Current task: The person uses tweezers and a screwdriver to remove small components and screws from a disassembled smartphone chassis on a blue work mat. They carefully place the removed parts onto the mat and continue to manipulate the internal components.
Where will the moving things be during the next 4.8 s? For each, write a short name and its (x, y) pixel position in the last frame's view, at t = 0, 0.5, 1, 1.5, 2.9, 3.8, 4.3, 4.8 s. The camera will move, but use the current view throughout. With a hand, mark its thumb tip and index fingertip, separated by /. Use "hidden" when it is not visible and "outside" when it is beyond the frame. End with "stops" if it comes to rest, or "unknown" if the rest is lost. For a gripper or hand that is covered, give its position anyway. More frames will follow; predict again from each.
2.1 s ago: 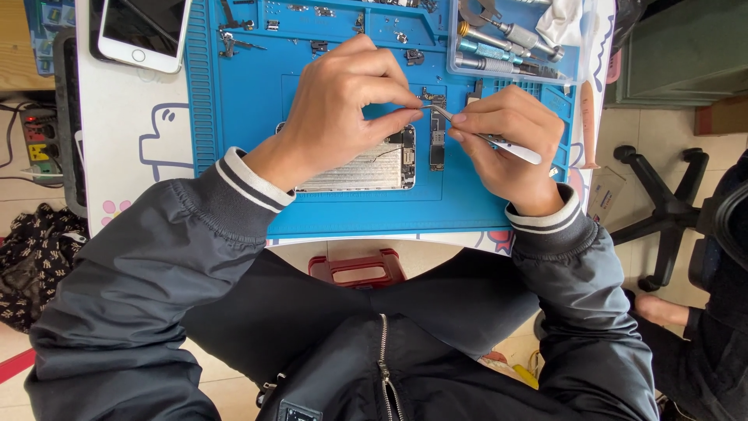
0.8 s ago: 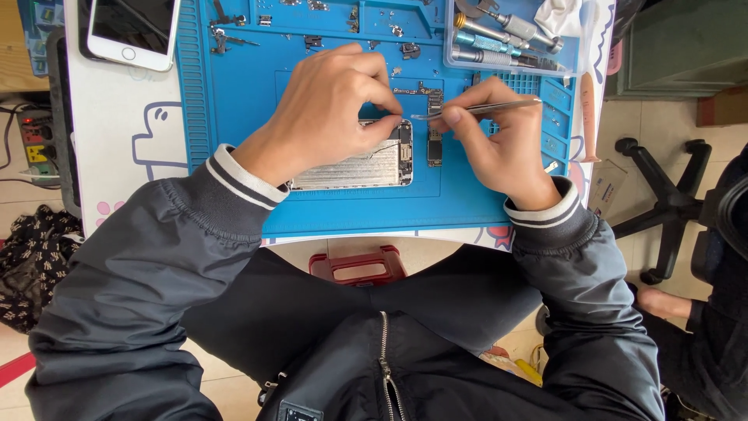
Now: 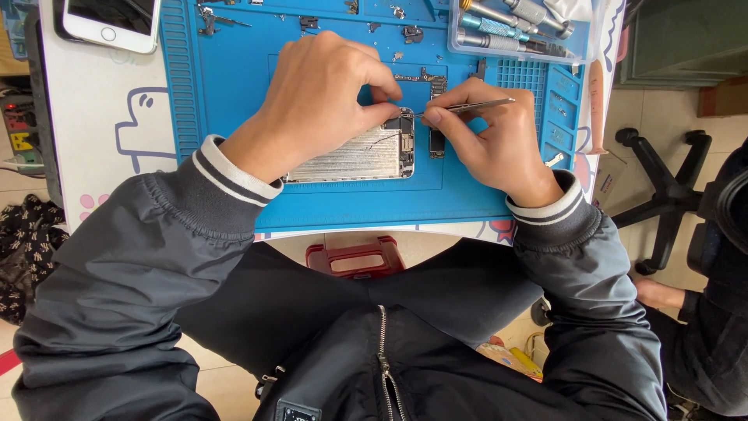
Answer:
curved metal tweezers: (464, 108) (461, 111) (461, 109) (460, 108) (474, 104) (496, 106) (489, 119) (486, 121)
tiny metal phone part: (407, 112) (406, 115) (405, 113) (405, 113) (406, 112) (417, 86) stops
left hand: (400, 103)/(396, 99) (401, 107)/(396, 92) (390, 100)/(395, 95) (390, 100)/(396, 97) (396, 100)/(396, 103) (417, 89)/(411, 90) stops
right hand: (430, 109)/(429, 109) (429, 112)/(428, 110) (427, 112)/(427, 108) (425, 111)/(427, 109) (436, 104)/(432, 106) (464, 98)/(466, 94) (450, 107)/(454, 100) (447, 110)/(449, 102)

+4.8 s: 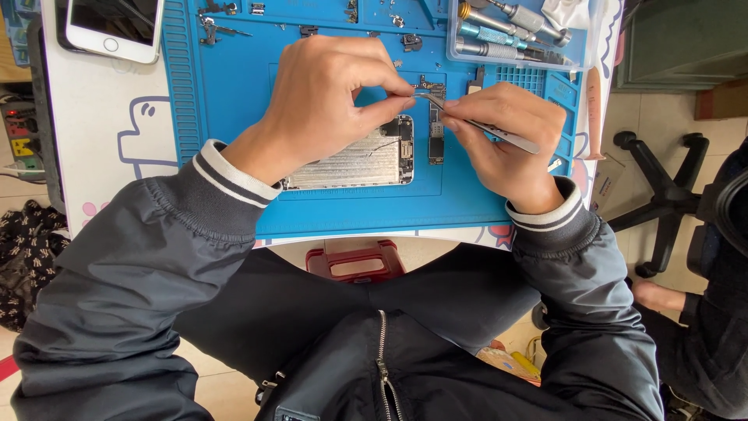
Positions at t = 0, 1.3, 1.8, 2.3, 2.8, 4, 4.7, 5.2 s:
curved metal tweezers: (485, 126) (465, 116) (464, 116) (462, 116) (463, 115) (459, 119) (454, 126) (451, 131)
tiny metal phone part: (416, 95) (407, 121) stops
left hand: (417, 96)/(408, 96) (402, 107)/(400, 105) (401, 106)/(400, 102) (398, 104)/(398, 104) (399, 106)/(400, 101) stops
right hand: (446, 115)/(448, 108) (431, 115)/(428, 116) (431, 115)/(428, 116) (429, 116)/(428, 117) (430, 113)/(429, 116) (425, 120)/(424, 115) (424, 125)/(425, 120) (419, 126)/(421, 124)

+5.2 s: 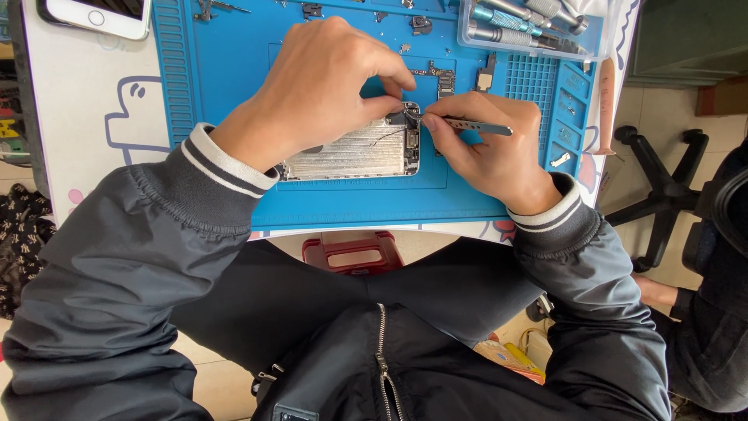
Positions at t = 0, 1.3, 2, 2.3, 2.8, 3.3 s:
curved metal tweezers: (462, 123) (490, 110) (490, 117) (485, 119) (481, 123) (487, 114)
tiny metal phone part: (411, 110) (418, 111) (422, 79) (423, 76) (423, 78) (422, 86)
left hand: (405, 99)/(408, 86) (414, 101)/(407, 109) (421, 80)/(414, 82) (421, 80)/(414, 81) (421, 78)/(414, 82) (421, 83)/(410, 90)
right hand: (429, 117)/(431, 114) (453, 103)/(451, 101) (456, 98)/(453, 98) (452, 103)/(445, 101) (448, 107)/(442, 102) (451, 104)/(449, 97)

